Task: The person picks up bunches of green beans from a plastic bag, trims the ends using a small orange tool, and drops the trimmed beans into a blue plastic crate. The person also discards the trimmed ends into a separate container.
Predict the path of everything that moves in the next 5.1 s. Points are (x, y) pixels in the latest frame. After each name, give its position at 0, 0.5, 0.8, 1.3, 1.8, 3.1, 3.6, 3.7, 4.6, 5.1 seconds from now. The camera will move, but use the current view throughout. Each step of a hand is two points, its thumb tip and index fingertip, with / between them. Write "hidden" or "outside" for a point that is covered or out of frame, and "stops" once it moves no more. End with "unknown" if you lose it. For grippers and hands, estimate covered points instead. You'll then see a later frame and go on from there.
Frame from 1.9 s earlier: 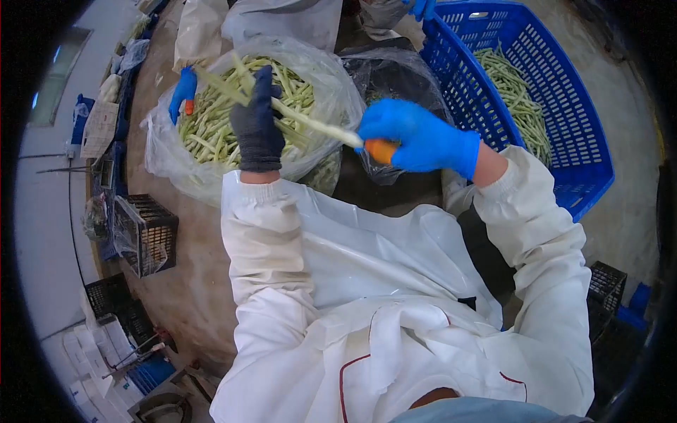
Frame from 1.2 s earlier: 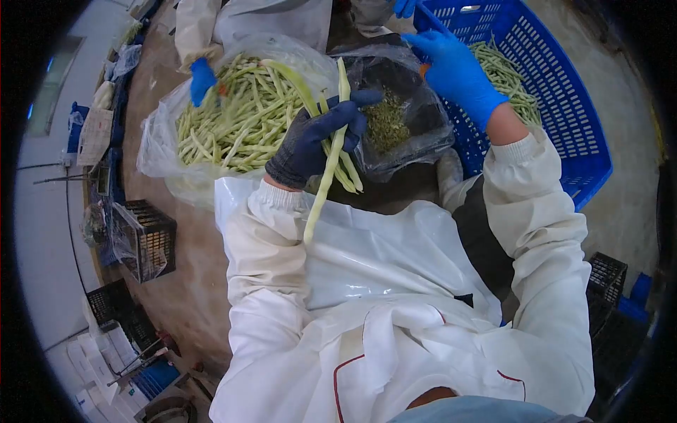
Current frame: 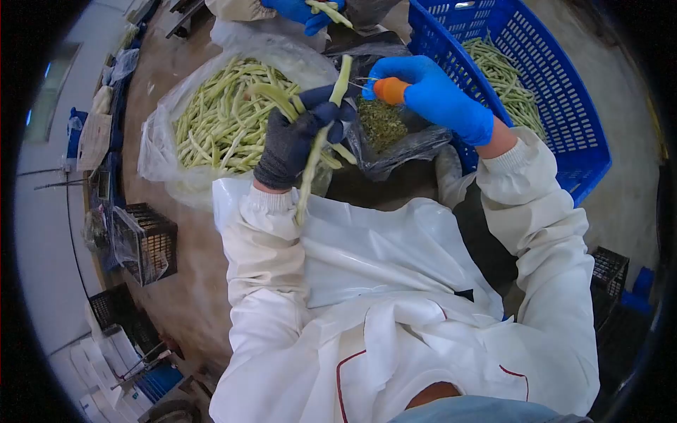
small orange trimming tool: (388, 90) (463, 184) (392, 105) (340, 183) (340, 193) (385, 117) (387, 80) (383, 89) (374, 126) (417, 174)
bunch of green beans: (314, 127) (228, 124) (251, 117) (263, 110) (264, 111) (350, 136) (332, 115) (331, 115) (333, 118) (250, 114)
left hand: (333, 109)/(345, 94) (213, 95)/(223, 81) (231, 89)/(244, 71) (245, 86)/(251, 75) (257, 84)/(255, 79) (375, 129)/(380, 120) (351, 105)/(358, 90) (349, 103)/(354, 86) (347, 95)/(356, 96) (224, 89)/(244, 74)
right hand: (386, 97)/(366, 91) (431, 199)/(413, 199) (396, 106)/(384, 94) (338, 179)/(325, 175) (343, 188)/(342, 182) (382, 114)/(383, 105) (373, 82)/(360, 88) (370, 94)/(358, 98) (371, 122)/(369, 118) (407, 180)/(393, 176)

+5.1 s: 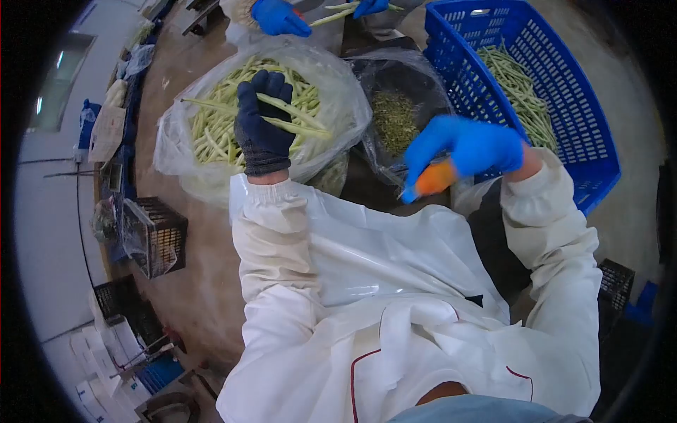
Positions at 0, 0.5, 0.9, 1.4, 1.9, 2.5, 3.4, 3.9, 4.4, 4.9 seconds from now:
small orange trimming tool: (434, 179) (452, 102) (385, 133) (412, 93) (413, 104) (404, 118) (431, 101) (435, 71) (408, 97) (383, 122)
bunch of green beans: (270, 113) (281, 110) (301, 107) (347, 123) (339, 120) (331, 111) (363, 107) (382, 96) (244, 103) (290, 100)
left hand: (245, 87)/(265, 73) (257, 87)/(273, 69) (287, 81)/(299, 62) (360, 111)/(376, 92) (348, 96)/(358, 79) (344, 95)/(348, 66) (357, 113)/(354, 95) (390, 109)/(385, 92) (204, 100)/(217, 72) (255, 83)/(272, 57)
right hand: (424, 184)/(411, 180) (444, 99)/(429, 82) (383, 136)/(372, 128) (413, 93)/(407, 84) (411, 102)/(401, 90) (395, 113)/(377, 96) (427, 99)/(408, 88) (420, 77)/(409, 73) (433, 122)/(433, 115) (376, 126)/(362, 124)

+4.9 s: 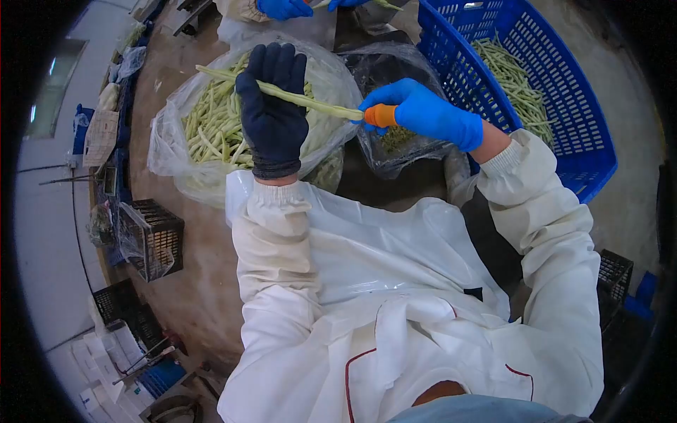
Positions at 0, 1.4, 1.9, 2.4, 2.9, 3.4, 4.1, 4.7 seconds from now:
small orange trimming tool: (379, 115) (465, 44) (420, 75) (417, 85) (414, 101) (535, 41) (444, 86) (442, 101)
bunch of green beans: (284, 95) (365, 145) (371, 139) (381, 140) (325, 102) hidden hidden hidden
left hand: (248, 79)/(264, 52) (380, 141)/(389, 140) (386, 137)/(382, 139) (393, 139)/(393, 138) (339, 96)/(345, 92) (297, 109)/(294, 98) (230, 122)/(229, 119) (235, 131)/(211, 114)
right hand: (371, 119)/(358, 118) (463, 36)/(454, 18) (412, 77)/(395, 68) (410, 84)/(397, 80) (405, 91)/(393, 79) (529, 33)/(535, 27) (446, 83)/(442, 73) (447, 98)/(440, 87)

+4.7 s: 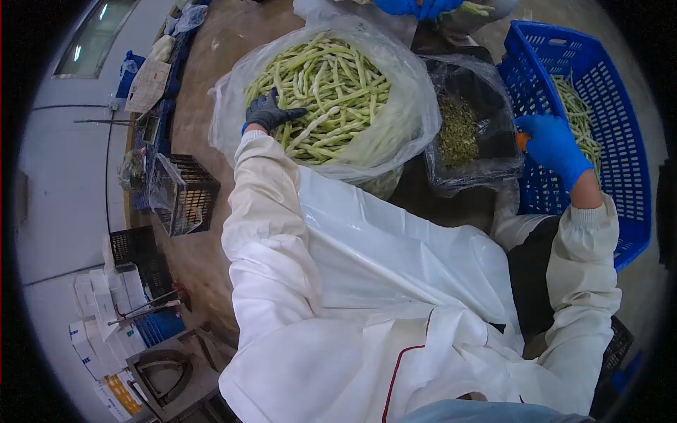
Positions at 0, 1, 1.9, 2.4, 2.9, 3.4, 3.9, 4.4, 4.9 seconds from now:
small orange trimming tool: (521, 141) (522, 144) (445, 160) (479, 160) (466, 138) (458, 145) (489, 149) (472, 125) (479, 138)
bunch of green beans: (277, 109) (216, 94) (381, 82) (315, 85) (409, 102) (429, 102) (369, 82) (445, 117) (418, 101)
single green bean: hidden hidden hidden hidden hidden hidden (484, 118) (475, 143) (477, 144)
left hand: (299, 111)/(275, 87) (236, 81)/(228, 79) (357, 47)/(368, 35) (281, 60)/(287, 44) (405, 76)/(420, 72) (431, 90)/(444, 76) (372, 62)/(378, 56) (458, 124)/(463, 102) (441, 104)/(436, 81)
right hand: (528, 140)/(522, 125) (529, 144)/(522, 131) (436, 163)/(414, 112) (470, 162)/(464, 148) (456, 136)/(452, 123) (456, 150)/(458, 132) (489, 148)/(489, 132) (467, 125)/(459, 110) (472, 135)/(467, 127)

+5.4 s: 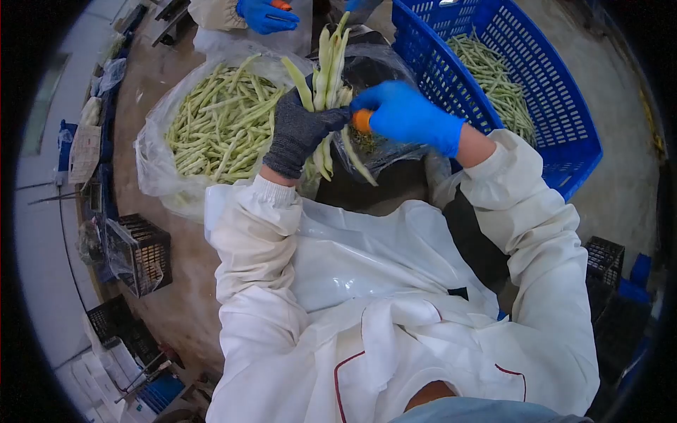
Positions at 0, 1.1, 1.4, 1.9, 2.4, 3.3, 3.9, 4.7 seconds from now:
small orange trimming tool: (362, 121) (363, 90) (387, 60) (377, 82) (363, 93) (488, 39) (372, 94) (376, 104)
bunch of green beans: (323, 106) (215, 105) (231, 94) (303, 93) (285, 98) (273, 100) (310, 112) (301, 113)
single green bean: (350, 146) (286, 94) (320, 70) (338, 79) (322, 96) (482, 20) hidden hidden
left hand: (349, 114)/(336, 90) (229, 91)/(211, 72) (258, 86)/(238, 64) (329, 101)/(323, 82) (304, 92)/(296, 69) (297, 94)/(288, 70) (335, 120)/(336, 100) (323, 117)/(327, 90)
right hand: (362, 120)/(359, 111) (362, 98)/(346, 91) (377, 61)/(372, 49) (370, 82)/(355, 67) (364, 97)/(354, 92) (469, 26)/(450, 18) (361, 99)/(343, 87) (380, 102)/(366, 91)

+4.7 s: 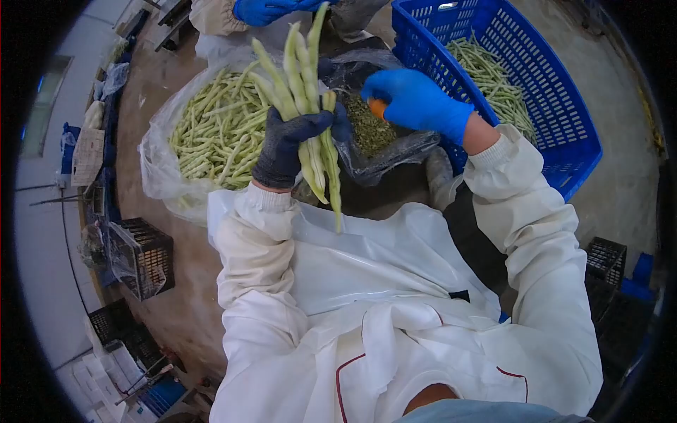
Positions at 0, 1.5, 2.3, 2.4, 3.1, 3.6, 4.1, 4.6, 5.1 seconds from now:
small orange trimming tool: (378, 108) (360, 105) (377, 114) (357, 115) (364, 102) (355, 134) (359, 115) (359, 125) (363, 162)
bunch of green beans: (305, 116) (308, 119) (255, 110) (269, 106) (278, 105) (313, 111) (281, 108) (292, 107) (320, 120)
single green bean: (332, 159) (331, 163) (293, 133) (303, 128) (355, 102) (341, 117) (304, 86) (305, 91) (340, 104)
left hand: (326, 120)/(330, 94) (325, 113)/(328, 96) (257, 95)/(254, 72) (271, 93)/(268, 69) (294, 98)/(288, 82) (330, 106)/(331, 92) (294, 94)/(292, 83) (312, 98)/(310, 83) (337, 119)/(337, 108)
right hand: (381, 105)/(368, 95) (354, 111)/(344, 109) (378, 110)/(362, 100) (358, 119)/(338, 109) (358, 102)/(349, 96) (349, 131)/(346, 122) (350, 117)/(340, 111) (355, 128)/(351, 120) (367, 157)/(359, 152)

